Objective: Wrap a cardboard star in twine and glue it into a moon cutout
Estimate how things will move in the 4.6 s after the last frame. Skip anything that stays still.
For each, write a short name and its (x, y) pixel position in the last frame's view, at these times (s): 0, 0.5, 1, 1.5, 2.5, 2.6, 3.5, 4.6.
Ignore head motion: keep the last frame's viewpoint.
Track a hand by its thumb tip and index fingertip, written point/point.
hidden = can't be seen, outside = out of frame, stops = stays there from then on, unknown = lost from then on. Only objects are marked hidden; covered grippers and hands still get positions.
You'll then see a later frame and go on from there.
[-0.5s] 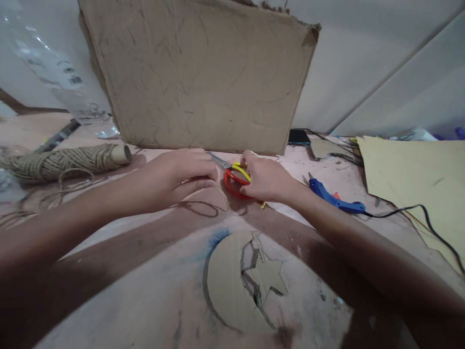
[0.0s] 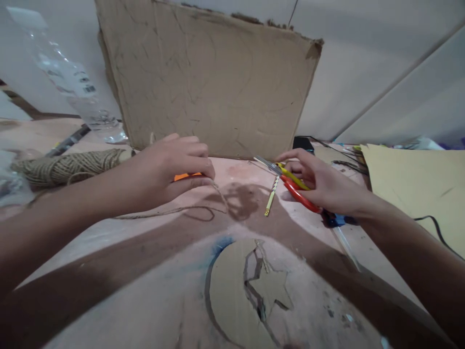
length of jute twine: (218, 191) (216, 190) (215, 192) (217, 207) (181, 174) (184, 174) (186, 177) (191, 184)
red and yellow scissors: (287, 178) (272, 204) (273, 204) (285, 220) (267, 236) (268, 235) (267, 238) (268, 252)
left hand: (217, 180)/(205, 189) (212, 178)/(205, 188) (211, 178)/(204, 192) (215, 193)/(208, 208) (222, 214)/(218, 230) (225, 211)/(217, 230) (223, 214)/(218, 232) (232, 225)/(220, 243)
right hand: (277, 195)/(274, 166) (272, 209)/(265, 187) (279, 213)/(267, 187) (296, 235)/(268, 206) (274, 249)/(259, 223) (274, 250)/(259, 224) (272, 251)/(263, 232) (273, 267)/(278, 250)

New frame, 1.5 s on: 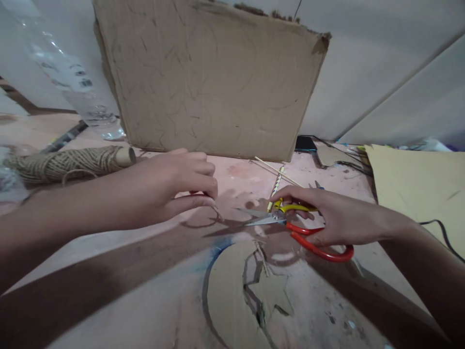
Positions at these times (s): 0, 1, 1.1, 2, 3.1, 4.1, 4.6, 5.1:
length of jute twine: (217, 208) (179, 173) (181, 173) (185, 176) (189, 183) (216, 185) (188, 189) (151, 194)
red and yellow scissors: (287, 222) (267, 239) (268, 238) (266, 241) (267, 255) (277, 225) (242, 173) (239, 172)
left hand: (214, 194)/(207, 209) (222, 215)/(217, 232) (224, 213)/(216, 232) (223, 215)/(217, 234) (232, 227)/(219, 246) (216, 183)/(200, 190) unknown
right hand: (298, 238)/(269, 207) (274, 252)/(260, 225) (274, 253)/(260, 226) (273, 254)/(264, 234) (274, 270)/(279, 254) (283, 237)/(274, 219) (248, 178)/(238, 162) (274, 215)/(266, 213)

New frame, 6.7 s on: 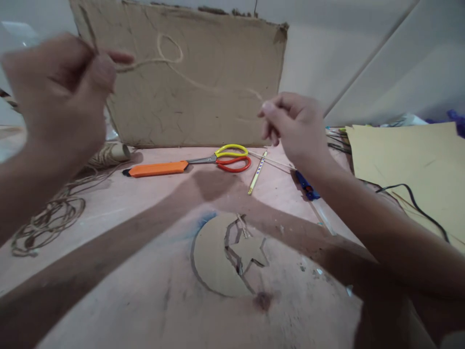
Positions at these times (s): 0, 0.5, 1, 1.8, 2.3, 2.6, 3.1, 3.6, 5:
length of jute twine: (178, 66) (204, 198) (217, 156) (219, 135) (204, 158) (204, 162) (205, 169) (207, 171) (212, 171)
blue hot glue gun: (305, 185) (305, 185) (305, 185) (305, 185) (305, 185) (305, 185) (305, 185) (305, 185) (316, 187)
left hand: (141, 98)/(157, 113) (187, 207)/(189, 217) (127, 162)/(135, 176) (180, 151)/(186, 136) (190, 206)/(205, 216) (197, 219)/(210, 221) (197, 230)/(209, 234) (191, 233)/(210, 236) (217, 209)/(228, 213)
right hand: (260, 106)/(258, 121) (240, 179)/(246, 186) (278, 131)/(285, 137) (252, 110)/(254, 122) (231, 190)/(234, 195) (225, 203)/(232, 213) (231, 220)/(236, 221) (231, 220)/(235, 226) (325, 187)/(315, 181)

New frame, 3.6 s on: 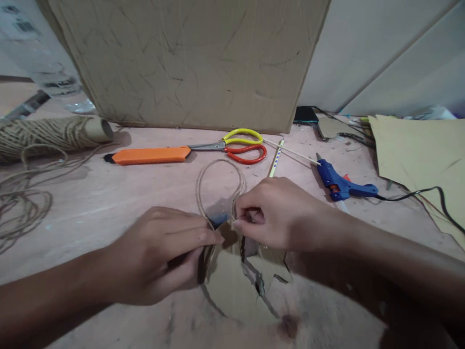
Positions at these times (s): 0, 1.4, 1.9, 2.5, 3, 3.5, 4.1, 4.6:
blue hot glue gun: (339, 182) (337, 185) (318, 217) (305, 220) (303, 222) (300, 222) stops
left hand: (198, 242)/(224, 247) (230, 211)/(242, 215) (218, 204)/(231, 204) (226, 222)/(235, 213) (225, 222)/(235, 213) (223, 222)/(233, 214) (223, 225)/(230, 215) (224, 224)/(230, 216)
right hand: (244, 223)/(250, 231) (348, 185)/(335, 178) (304, 219)/(293, 211) (278, 220)/(285, 224) (273, 227)/(285, 226) (283, 231)/(282, 224) (283, 227)/(285, 226) (281, 226)/(285, 228)

